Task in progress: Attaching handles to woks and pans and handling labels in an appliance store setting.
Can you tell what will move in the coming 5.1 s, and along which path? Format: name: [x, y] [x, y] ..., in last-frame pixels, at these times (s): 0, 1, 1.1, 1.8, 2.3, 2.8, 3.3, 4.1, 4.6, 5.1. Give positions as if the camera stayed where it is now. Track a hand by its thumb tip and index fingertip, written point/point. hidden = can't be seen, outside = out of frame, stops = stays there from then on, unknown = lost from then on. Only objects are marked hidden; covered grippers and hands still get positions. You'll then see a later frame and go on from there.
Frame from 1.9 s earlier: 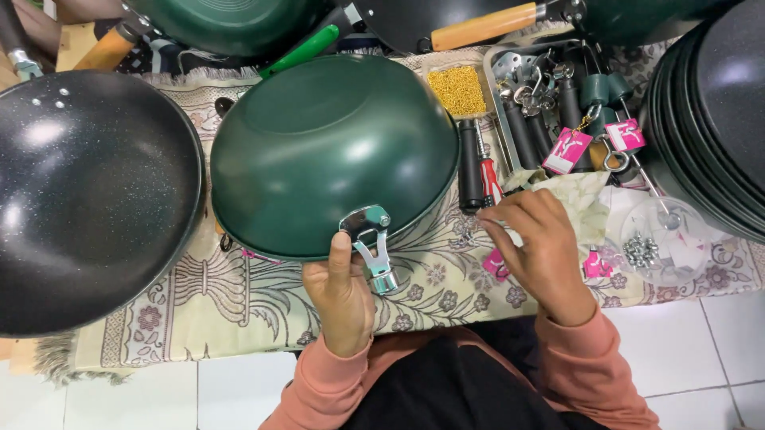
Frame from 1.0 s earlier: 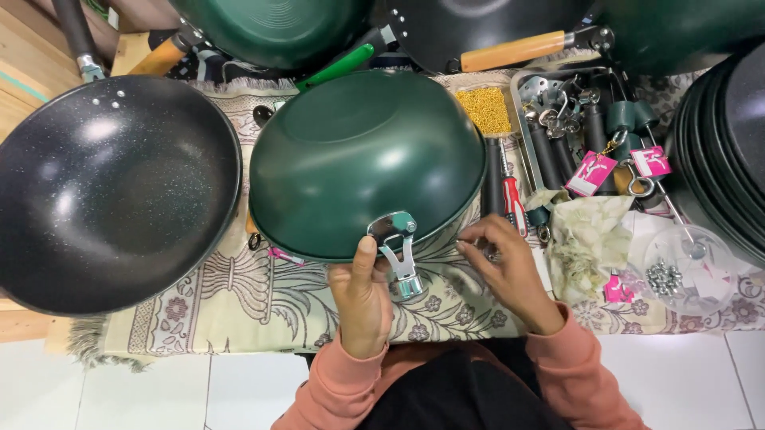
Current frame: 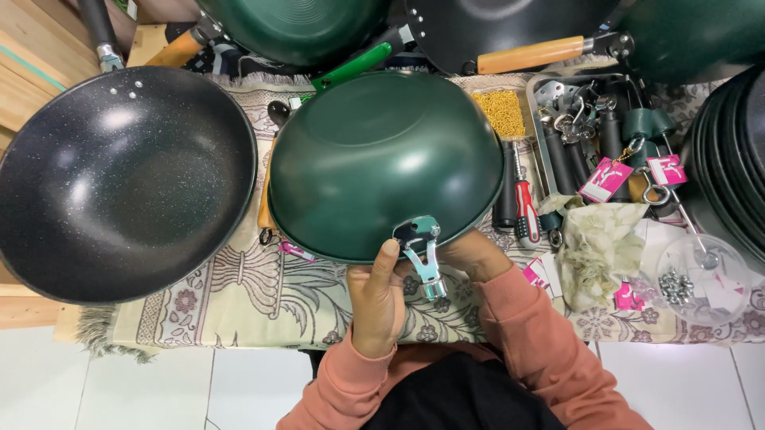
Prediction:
small silver nut: hidden hidden hidden hidden [489, 252] [398, 241] stops
left hand: [391, 246]/[380, 221] [385, 249]/[378, 225] [384, 250]/[377, 226] [387, 249]/[379, 225] [395, 250]/[384, 226] [397, 252]/[389, 227] [397, 251]/[393, 226] [394, 250]/[395, 227] [388, 251]/[388, 227] [387, 250]/[386, 225]
right hand: [420, 249]/[408, 236] [458, 255]/[449, 242] [492, 244]/[485, 235] [501, 270]/[506, 264] [481, 259]/[486, 247] [403, 241]/[399, 238] [406, 239]/[400, 241] [397, 244]/[409, 242] [426, 232]/[415, 235] [429, 225]/[413, 241]

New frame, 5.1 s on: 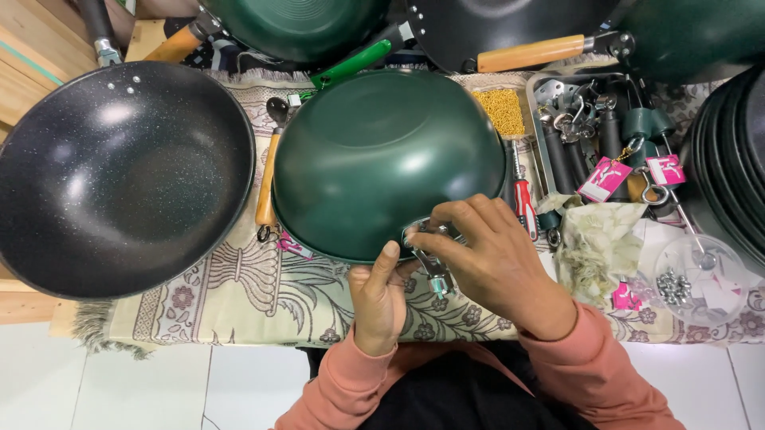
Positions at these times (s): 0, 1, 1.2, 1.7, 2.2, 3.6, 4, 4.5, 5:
green wok with black interior and metal bracket: [387, 165] [386, 167] [386, 167] [397, 166] stops
left hand: [391, 250]/[389, 225] [379, 247]/[375, 220] [377, 248]/[375, 222] [380, 246]/[393, 230] [382, 247]/[391, 227] [382, 254]/[393, 239] [385, 249]/[401, 240] [393, 250]/[407, 237] [396, 249]/[410, 237]
right hand: [435, 225]/[419, 242] [448, 227]/[434, 231] [457, 228]/[452, 228] [531, 246]/[531, 245] [513, 257]/[520, 255] [438, 253]/[431, 237] [490, 251]/[485, 245] [496, 264]/[499, 260] [494, 245]/[496, 243]

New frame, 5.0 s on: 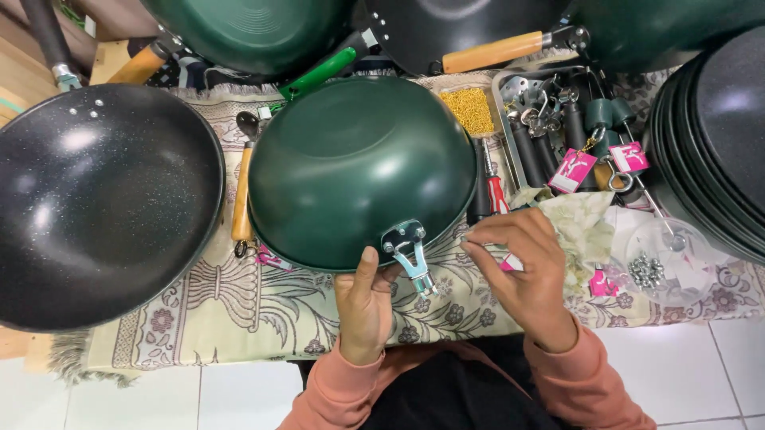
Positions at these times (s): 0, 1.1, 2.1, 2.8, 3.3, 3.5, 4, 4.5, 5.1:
small silver nut: [464, 240] [392, 235] [393, 236] [396, 235] hidden hidden hidden hidden hidden
left hand: [367, 249]/[381, 237] [369, 254]/[370, 228] [371, 254]/[375, 230] [368, 252]/[376, 231] [368, 254]/[368, 228] [368, 255]/[368, 229] [369, 254]/[369, 229] [367, 256]/[370, 231] [365, 256]/[379, 247]
right hand: [462, 239]/[463, 237] [396, 227]/[390, 230] [389, 236]/[397, 229] [396, 238]/[395, 224] [426, 226]/[400, 231] [415, 228]/[395, 232] [405, 229]/[403, 228] [405, 231]/[397, 230] [409, 235]/[405, 224]

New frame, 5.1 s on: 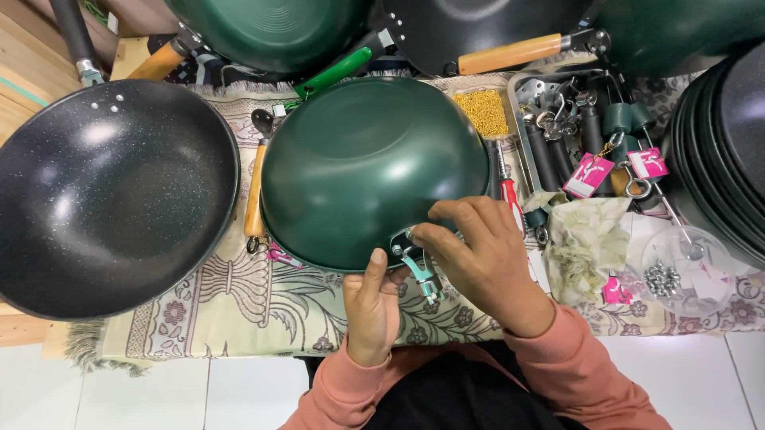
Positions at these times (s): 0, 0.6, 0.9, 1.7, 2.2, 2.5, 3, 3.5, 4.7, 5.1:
green wok with black interior and metal bracket: [374, 174] [376, 174] [376, 178] [381, 180] [434, 180] [399, 200] [373, 194] [372, 189] [366, 159] [365, 157]
black handle grip: [493, 172] [493, 172] [493, 172] [493, 172] [493, 172] [493, 172] [493, 172] [493, 172] [515, 202] [554, 272]
left hand: [377, 256]/[391, 247] [383, 256]/[392, 240] [376, 260]/[379, 238] [449, 323]/[457, 305] [505, 325]/[523, 277] [492, 297]/[504, 244] [484, 252]/[487, 213] [442, 294]/[440, 264] [440, 252]/[447, 238] [472, 275]/[465, 247]
right hand: [422, 235]/[418, 225] [412, 235]/[421, 228] [491, 218]/[514, 176] [499, 217]/[478, 186] [483, 229]/[470, 198] [476, 241]/[469, 212] [498, 250]/[506, 201] [487, 261]/[478, 228] [523, 225]/[529, 190] [589, 297]/[574, 265]

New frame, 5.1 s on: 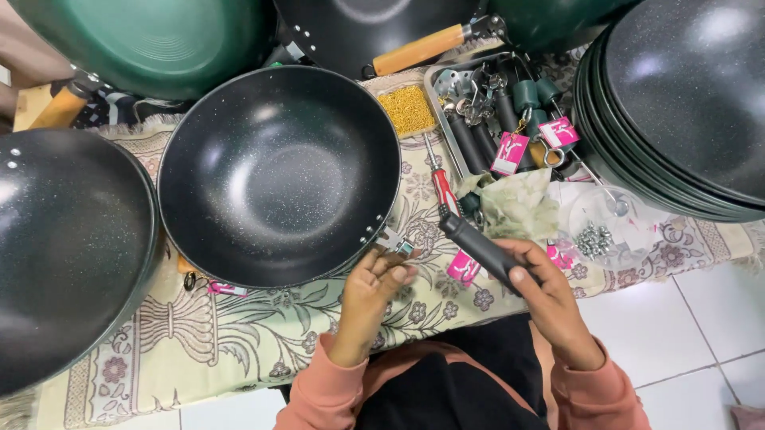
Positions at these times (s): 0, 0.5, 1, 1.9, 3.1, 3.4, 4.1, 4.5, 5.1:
black handle grip: [483, 253] [484, 271] [491, 276] [471, 268] [453, 270] [451, 266] [453, 265] [449, 269] [445, 274]
left hand: [403, 272]/[396, 245] [390, 252]/[398, 229] [397, 245]/[406, 224] [397, 245]/[405, 226] [371, 235]/[398, 224] [370, 235]/[398, 222] [437, 270]/[446, 250] [432, 270]/[444, 251] [428, 275]/[440, 255]
right hand: [511, 270]/[496, 243] [500, 289]/[492, 261] [515, 289]/[497, 265] [478, 291]/[491, 269] [453, 289]/[467, 279] [453, 288]/[467, 271] [478, 295]/[481, 257] [501, 241]/[497, 213] [477, 221]/[481, 216]

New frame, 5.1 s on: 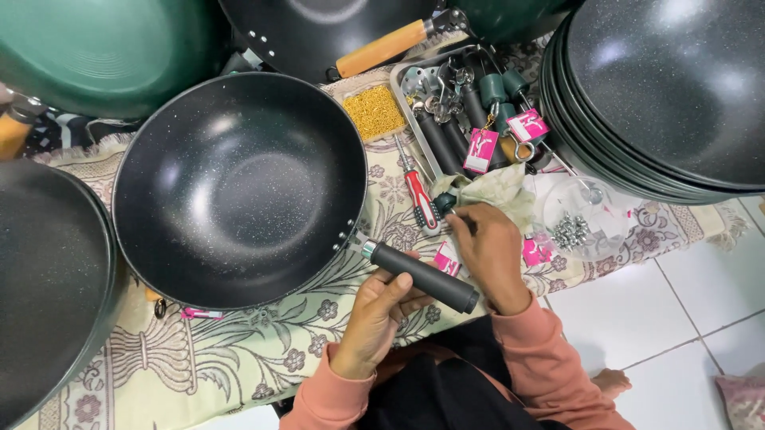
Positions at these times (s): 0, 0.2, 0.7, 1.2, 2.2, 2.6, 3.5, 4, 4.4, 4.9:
green wok with black interior and metal bracket: [239, 191] [240, 190] [243, 190] [249, 183] [251, 178] [246, 178] stops
black handle grip: [424, 277] [426, 276] [428, 275] [433, 259] [439, 233] [437, 232] [436, 235] stops
long eye bolt with green end cap: [443, 204] [442, 208] [460, 198] [541, 225] [619, 285] [517, 256] [510, 256] [504, 257] stops
left hand: [407, 279]/[419, 258] [408, 278]/[420, 257] [410, 276]/[422, 255] [417, 258]/[426, 241] [419, 238]/[429, 216] [419, 236]/[425, 212] [489, 265]/[466, 219] [491, 267]/[468, 226] [487, 264]/[472, 229] [483, 271]/[473, 232]
right hand: [454, 221]/[458, 215] [459, 223]/[462, 221] [493, 227]/[486, 229] [580, 231]/[559, 235] [661, 296]/[651, 286] [557, 264]/[545, 264] [534, 269]/[536, 261] [536, 277]/[535, 266] [527, 271]/[538, 247] [541, 270]/[551, 257]

